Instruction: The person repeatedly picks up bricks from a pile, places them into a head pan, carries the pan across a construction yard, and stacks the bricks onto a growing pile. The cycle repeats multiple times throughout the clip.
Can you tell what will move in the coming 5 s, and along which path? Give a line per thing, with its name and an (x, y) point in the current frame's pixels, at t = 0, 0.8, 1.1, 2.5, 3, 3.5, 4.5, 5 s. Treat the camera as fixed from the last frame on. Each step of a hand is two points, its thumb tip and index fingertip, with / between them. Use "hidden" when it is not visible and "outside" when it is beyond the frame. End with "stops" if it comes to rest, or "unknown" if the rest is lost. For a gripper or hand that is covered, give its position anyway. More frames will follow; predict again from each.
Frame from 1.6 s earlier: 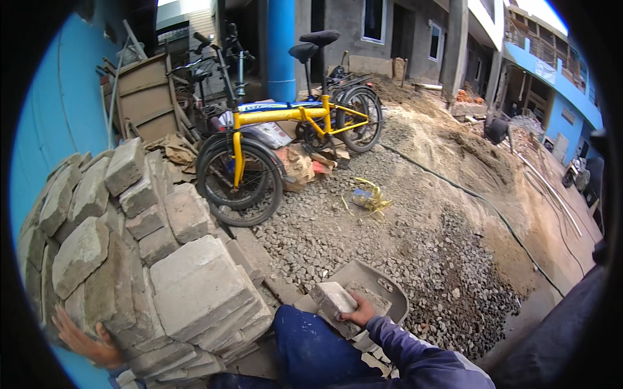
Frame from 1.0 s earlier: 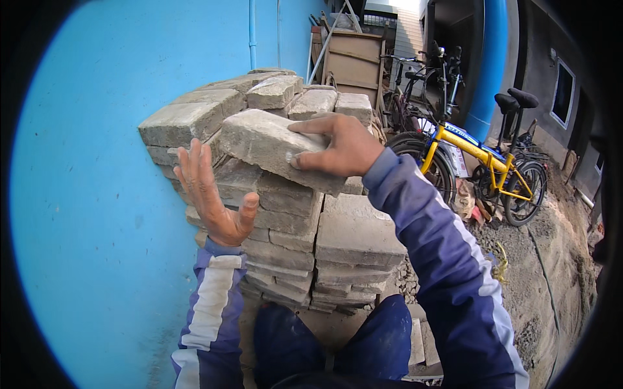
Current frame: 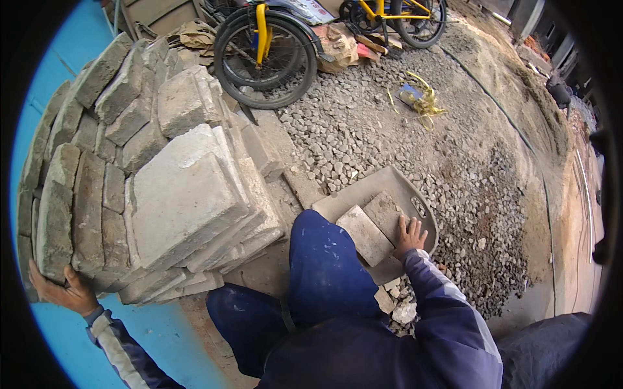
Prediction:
dark grey paving brick: (387, 216) (374, 176) (188, 45) (29, 210) (29, 210) (29, 210) (29, 210) hidden
pale grey paving brick: (364, 235) (364, 235) (364, 235) (364, 235) (361, 225) (141, 82) (42, 194) (38, 195)
left hand: (66, 264)/(31, 264) (83, 250)/(38, 251) (84, 248)/(37, 241) unknown
right hand: (397, 250)/(405, 216) (400, 188)/(389, 187) (294, 43)/(241, 38) (361, 260)/(375, 226) (369, 227)/(371, 208) (256, 64)/(241, 29) (30, 160)/(44, 124) (354, 170)/(376, 148)

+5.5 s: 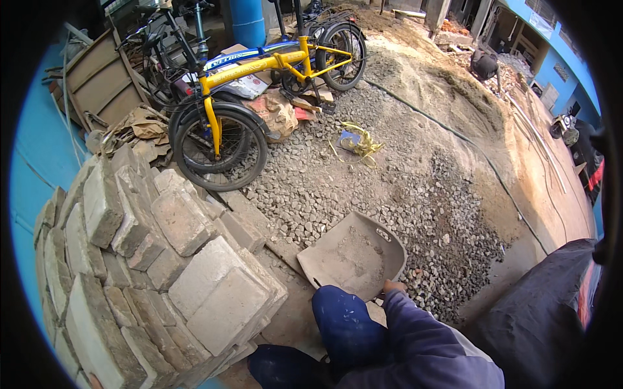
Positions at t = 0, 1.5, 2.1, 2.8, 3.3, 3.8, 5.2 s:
grey plastic head pan: (352, 257) (479, 265) (509, 229) (557, 124) (546, 125) (542, 122) (551, 123)
right hand: (386, 281)/(390, 286) (480, 317)/(475, 325) (503, 275)/(498, 281) (555, 172)/(551, 176) (560, 230)/(557, 234) (554, 230)/(551, 234) (564, 192)/(563, 194)

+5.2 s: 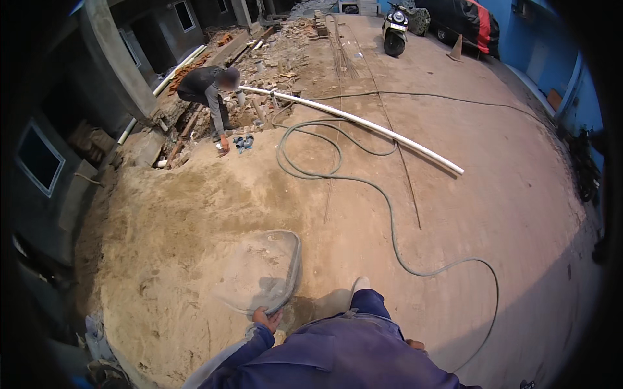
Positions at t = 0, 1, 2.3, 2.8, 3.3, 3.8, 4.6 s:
grey plastic head pan: (259, 272) (315, 133) (387, 141) stops
left hand: (265, 307)/(270, 306) (320, 159)/(320, 163) (334, 221)/(334, 224) (334, 212)/(334, 218) (332, 212)/(331, 218) (331, 210)/(331, 216) (330, 205)/(329, 212)
right hand: (404, 344)/(405, 343) (388, 144)/(390, 151) (409, 161)/(408, 165) stops

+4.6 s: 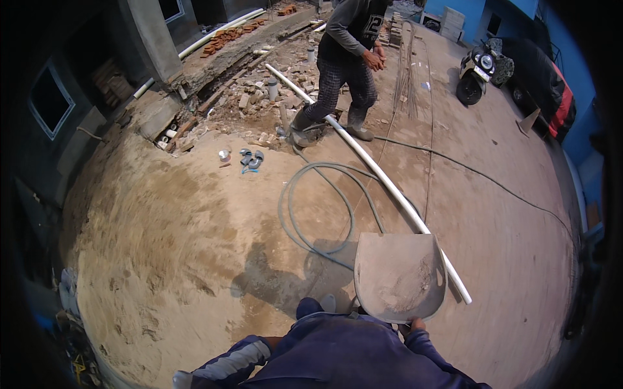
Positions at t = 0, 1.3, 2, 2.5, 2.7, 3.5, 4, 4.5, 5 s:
grey plastic head pan: (399, 277) (421, 207) (399, 136) (358, 137) (351, 141) (370, 120) (379, 76) (389, 94) (410, 118)
left hand: (289, 353)/(289, 350) (333, 264)/(328, 263) (380, 157)/(374, 165) (357, 158)/(356, 163) (353, 161)/(353, 167) (382, 136)/(381, 140) (378, 83)/(378, 87) (395, 99)/(397, 102) (419, 117)/(420, 121)
right hand: (409, 318)/(407, 318) (431, 244)/(429, 247) (427, 156)/(425, 160) (448, 151)/(445, 157) (447, 164)/(445, 170) (447, 110)/(445, 114) (453, 97)/(453, 101) (449, 109)/(449, 112) (426, 73)/(425, 76)

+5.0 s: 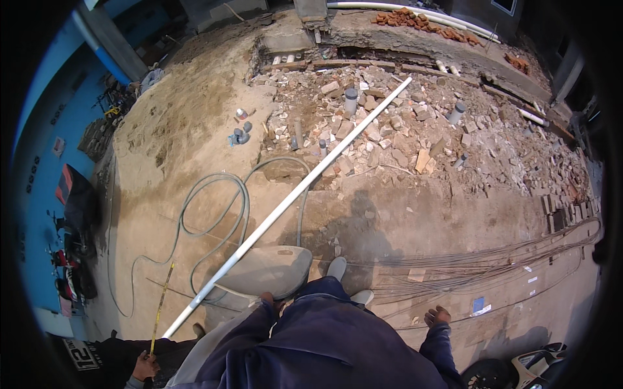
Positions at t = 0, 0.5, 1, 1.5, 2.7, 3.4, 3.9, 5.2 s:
grey plastic head pan: (265, 272) (281, 263) (285, 251) (288, 243) (310, 237) (357, 228) (401, 214) (501, 168)
left hand: (273, 288)/(276, 292) (287, 294)/(280, 291) (283, 279)/(279, 275) (281, 272)/(277, 268) (292, 246)/(294, 253) (340, 228)/(344, 234) (387, 230)/(382, 228) (498, 176)/(494, 170)
right hand: (438, 306)/(437, 306) (391, 293)/(390, 293) (399, 296)/(399, 297) (393, 294)/(392, 294) (391, 313)/(391, 314) (415, 335)/(412, 337) (408, 330)/(409, 330) (532, 249)/(526, 255)

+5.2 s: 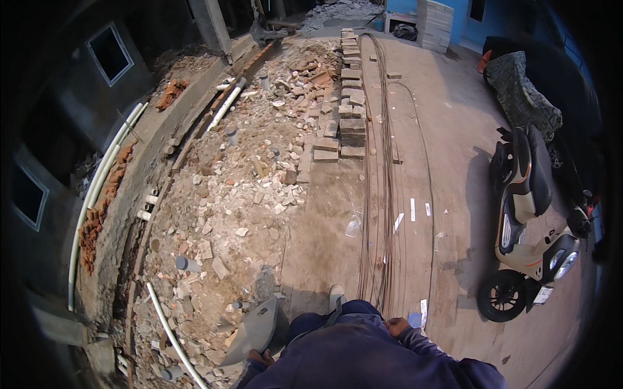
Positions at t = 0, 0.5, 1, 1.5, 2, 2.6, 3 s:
grey plastic head pan: (256, 333) (266, 265) (276, 186) (285, 171) (299, 178) (320, 181) (330, 187)
left hand: (267, 353)/(258, 353) (278, 291)/(269, 289) (271, 204)/(277, 205) (283, 188)/(287, 190) (311, 191)/(316, 190) (317, 197)/(320, 203) (322, 200)/(319, 208)
right hand: (382, 323)/(386, 328) (393, 287)/(392, 290) (396, 234)/(396, 238) (403, 199)/(402, 198) (417, 137)/(419, 140) (405, 145)/(407, 145) (334, 147)/(330, 139)

